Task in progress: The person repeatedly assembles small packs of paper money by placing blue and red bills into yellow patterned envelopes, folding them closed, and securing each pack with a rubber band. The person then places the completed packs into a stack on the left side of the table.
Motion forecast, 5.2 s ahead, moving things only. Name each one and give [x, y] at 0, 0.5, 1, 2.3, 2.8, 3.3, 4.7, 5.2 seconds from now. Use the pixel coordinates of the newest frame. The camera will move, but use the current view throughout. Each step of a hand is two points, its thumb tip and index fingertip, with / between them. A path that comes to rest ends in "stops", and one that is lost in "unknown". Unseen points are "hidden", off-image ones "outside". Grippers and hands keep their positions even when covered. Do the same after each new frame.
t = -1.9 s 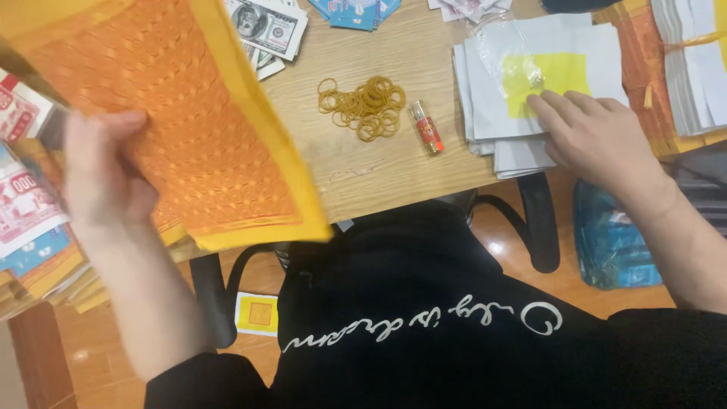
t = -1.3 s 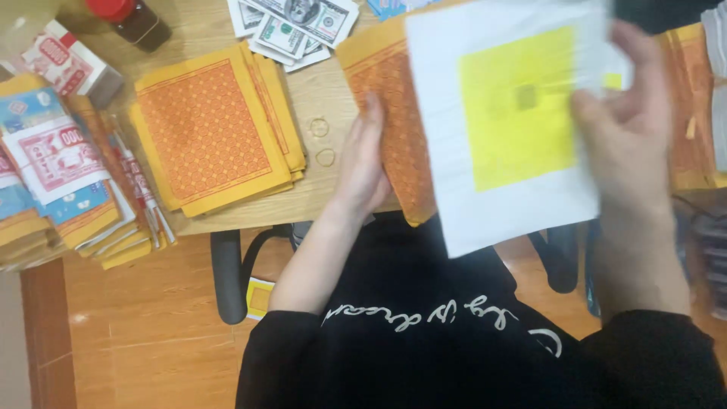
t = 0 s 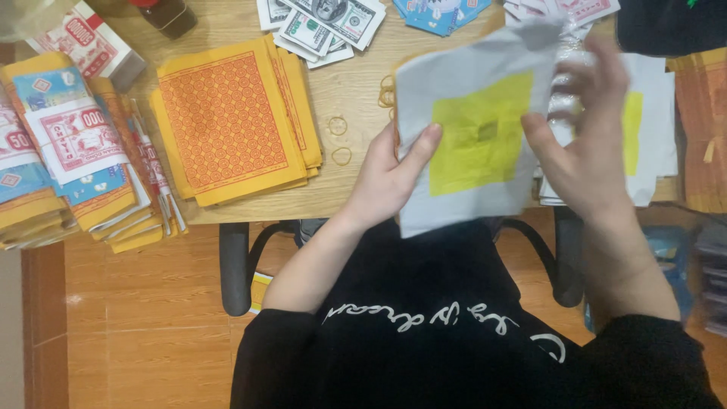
yellow patterned paper sheets: [429, 107] [506, 115] [479, 180] [363, 135] [362, 122] [360, 124] [336, 116] [336, 119]
white paper with yellow square: [477, 131] [513, 178] [478, 222] [395, 138] [386, 129] [387, 127] [368, 114] [370, 116]
left hand: [433, 132]/[440, 113] [392, 188]/[403, 135] [377, 173]/[409, 176] [358, 137]/[345, 121] [357, 117]/[357, 100] [355, 117]/[349, 102] [325, 110]/[319, 105] [326, 112]/[317, 109]
right hand: [525, 114]/[588, 45] [564, 145]/[552, 126] [591, 135]/[533, 148] [575, 35]/[600, 34] unknown

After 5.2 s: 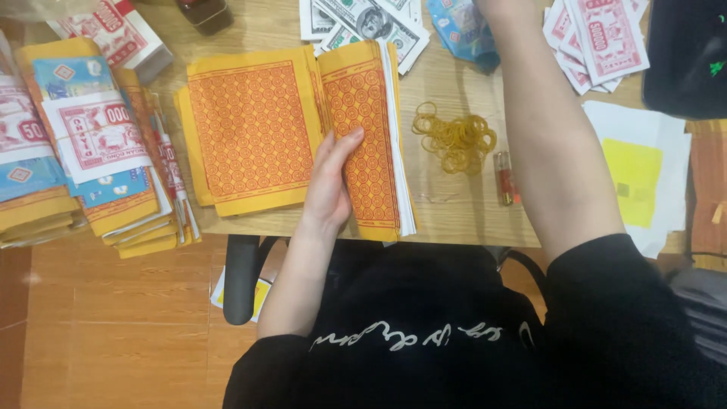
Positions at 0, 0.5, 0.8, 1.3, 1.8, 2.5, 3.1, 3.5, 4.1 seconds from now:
yellow patterned paper sheets: [363, 139] [402, 138] [412, 147] [243, 113] [296, 104] [339, 114] [347, 120] [439, 130] [452, 140]
white paper with yellow square: [398, 139] [433, 172] [377, 149] [285, 113] [332, 106] [354, 113] [373, 126] hidden hidden
blue paper bill: [472, 39] [474, 63] [419, 147] [237, 114] [288, 102] [325, 134] [336, 126] [433, 118] [462, 89]
imitation dollar bills: [375, 20] [375, 20] [375, 20] [358, 15] [348, 65] hidden hidden hidden hidden
red and white paper bills: [608, 32] [608, 32] [608, 32] [608, 32] [608, 32] [603, 48] [574, 40] [501, 108] [502, 153]
left hand: [358, 132]/[342, 125] [399, 128]/[398, 105] [377, 125]/[405, 110] [243, 131]/[230, 107] [297, 119]/[289, 99] [335, 146]/[329, 109] [341, 144]/[339, 110] [433, 132]/[432, 97] [449, 138]/[445, 98]

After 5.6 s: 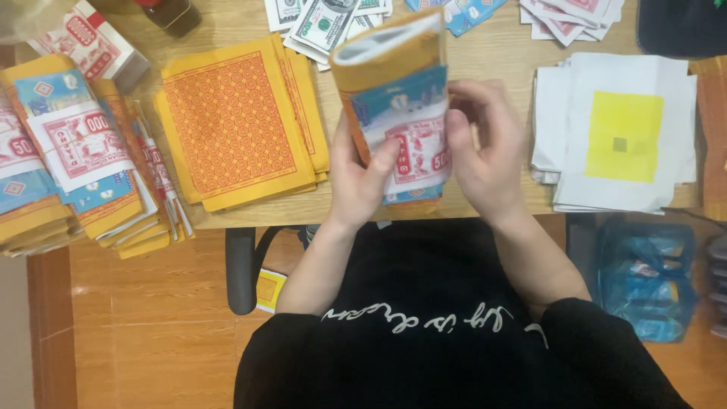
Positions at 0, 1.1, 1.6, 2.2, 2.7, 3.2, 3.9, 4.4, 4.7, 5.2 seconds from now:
yellow patterned paper sheets: [398, 114] [331, 123] [377, 137] [376, 134] [430, 172] [444, 120] [430, 134] [458, 133] [452, 133] [363, 111]
blue paper bill: [400, 108] [322, 104] [371, 109] [369, 103] [433, 144] [457, 124] [467, 126] [474, 128] [474, 115] [349, 121]
red and white paper bills: [411, 150] [348, 156] [390, 162] [389, 158] [433, 194] [442, 157] [446, 109] [442, 162] [441, 156] [348, 146]
yellow rubber band: hidden hidden hidden [459, 102] [477, 189] [488, 147] [437, 177] [448, 155] [447, 152] hidden
left hand: [394, 138]/[380, 102] [325, 140]/[339, 124] [370, 145]/[383, 125] [367, 140]/[384, 120] [421, 169]/[432, 155] [430, 147]/[421, 113] [416, 262]/[437, 168] [414, 169]/[406, 127] [410, 161]/[402, 123] [290, 158]/[277, 116]
right hand: [454, 109]/[447, 88] [458, 91]/[462, 89] [460, 96]/[467, 97] [460, 100]/[462, 104] [490, 168]/[492, 187] [453, 149]/[466, 118] [464, 156]/[448, 135] [459, 152]/[475, 124] [475, 146]/[485, 123] [516, 119]/[517, 95]

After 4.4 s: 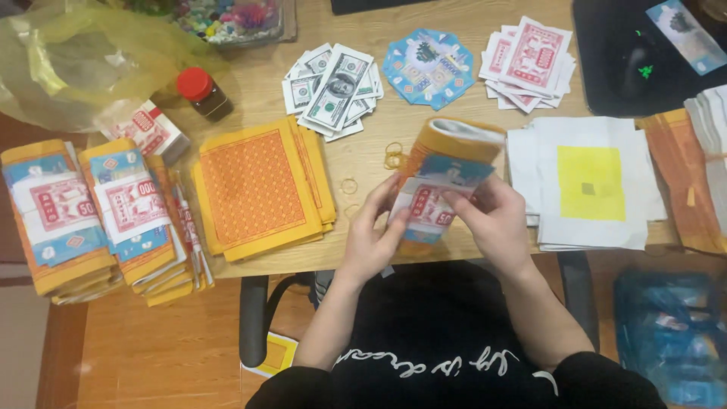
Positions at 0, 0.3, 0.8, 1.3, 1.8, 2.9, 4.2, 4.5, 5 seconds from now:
yellow patterned paper sheets: [443, 182] [439, 182] [365, 162] [95, 210] [97, 218] stops
blue paper bill: [449, 174] [447, 164] [367, 152] [85, 216] [102, 248] stops
red and white paper bills: [432, 207] [430, 201] [355, 189] [98, 207] [96, 213] stops
yellow patterned paper sheets: [256, 190] [256, 190] [256, 190] [256, 190] [254, 187] [241, 159] [437, 193] [416, 194] [497, 162]
white paper with yellow square: [591, 182] [591, 182] [591, 182] [591, 182] [591, 182] [591, 177] [543, 173] [494, 193] [487, 222]
left hand: [407, 212]/[397, 177] [402, 205]/[393, 175] [301, 203]/[292, 170] [64, 225]/[42, 216] [277, 175]/[272, 170] [231, 212]/[202, 175] [438, 184]/[457, 168] [445, 184]/[461, 168] [459, 220]/[476, 192]
right hand: [444, 196]/[454, 173] [457, 191]/[464, 172] [490, 168]/[489, 149] [516, 179]/[509, 187] [497, 179]/[487, 178] [583, 152]/[571, 139] [602, 171]/[625, 123] [544, 183]/[550, 148] [531, 207]/[535, 136]

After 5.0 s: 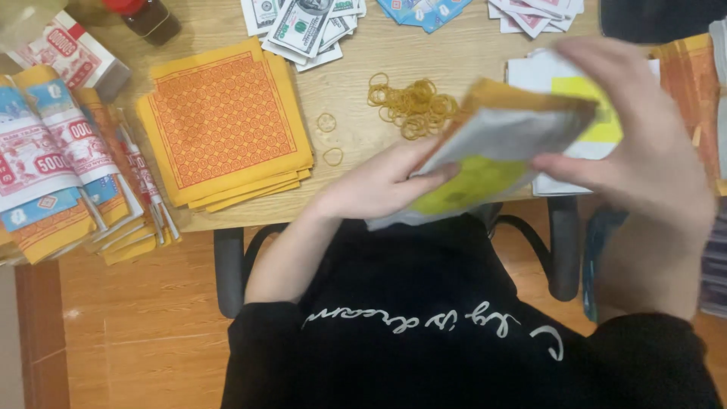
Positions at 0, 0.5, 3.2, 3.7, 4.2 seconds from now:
yellow patterned paper sheets: [500, 100] [476, 50] [279, 106] [222, 110] [264, 104]
white paper with yellow square: [483, 170] [469, 134] hidden hidden [313, 168]
blue paper bill: hidden outside [275, 108] [211, 107] [255, 99]
imitation dollar bills: [304, 17] [304, 17] hidden [304, 15] [313, 61]
left hand: [453, 169]/[473, 136] [387, 164]/[388, 145] [261, 116]/[254, 90] [207, 116]/[205, 95] [247, 111]/[250, 87]
right hand: [536, 154]/[551, 67] [538, 95]/[535, 47] [335, 85]/[283, 63] [340, 10]/outside [319, 37]/[297, 12]

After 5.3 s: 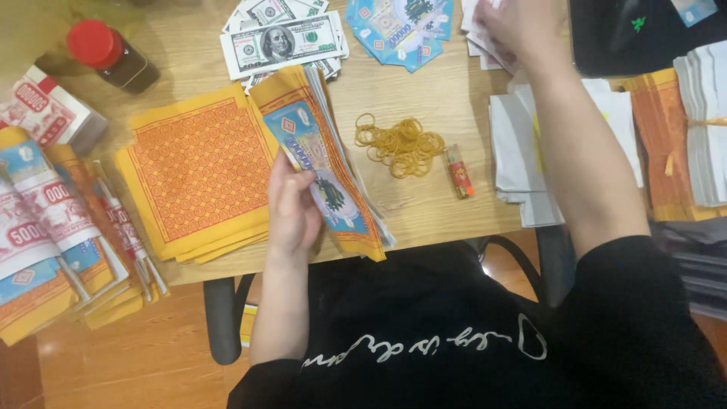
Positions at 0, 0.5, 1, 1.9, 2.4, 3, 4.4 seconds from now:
yellow patterned paper sheets: [321, 162] [340, 154] [370, 153] [384, 166] [378, 177] [312, 190] [380, 189]
white paper with yellow square: [346, 153] hidden hidden hidden [372, 117] [336, 150] hidden
blue paper bill: [316, 167] [337, 154] [371, 153] [373, 122] [377, 164] [297, 164] [377, 174]
red and white paper bills: [494, 28] [541, 29] [436, 220] [424, 162] [386, 198] [333, 206] [384, 203]
yellow rubber band: hidden hidden hidden hidden hidden [421, 128] [435, 194]
left hand: [308, 176]/[298, 131] [328, 163]/[314, 124] [362, 169]/[351, 122] [375, 165]/[363, 139] [371, 187]/[350, 144] [311, 197]/[311, 178] [378, 199]/[357, 163]
right hand: outside/[509, 1] [562, 12]/[566, 27] [469, 235]/[444, 218] [416, 249]/[419, 153] [394, 191]/[398, 165] [419, 120]/[419, 120] [402, 208]/[406, 173]

